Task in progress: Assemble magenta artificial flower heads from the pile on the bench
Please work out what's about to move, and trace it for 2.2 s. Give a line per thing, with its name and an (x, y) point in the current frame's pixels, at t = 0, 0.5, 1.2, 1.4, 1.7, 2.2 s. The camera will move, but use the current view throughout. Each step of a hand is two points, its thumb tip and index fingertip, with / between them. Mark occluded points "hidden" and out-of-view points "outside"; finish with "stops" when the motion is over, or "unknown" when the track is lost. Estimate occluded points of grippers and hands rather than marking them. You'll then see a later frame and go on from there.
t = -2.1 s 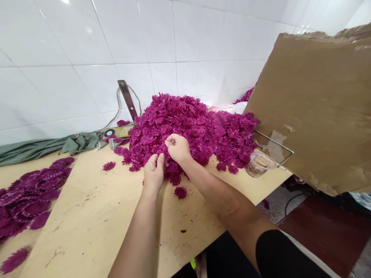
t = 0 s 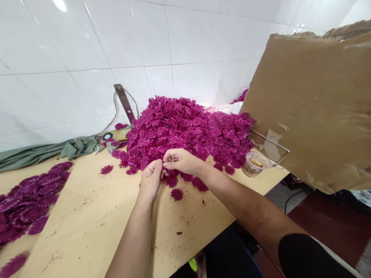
stack of magenta fabric petals: (163, 167) (154, 162) (160, 167) (163, 165) (158, 163) (159, 166)
left hand: (164, 159)/(163, 172) (162, 160)/(157, 156) (164, 159)/(158, 171) (162, 159)/(161, 169) (158, 158)/(158, 164) (160, 158)/(161, 169)
right hand: (162, 166)/(164, 165) (174, 151)/(174, 151) (160, 167)/(163, 167) (165, 156)/(168, 158) (187, 137)/(188, 139) (160, 166)/(163, 167)

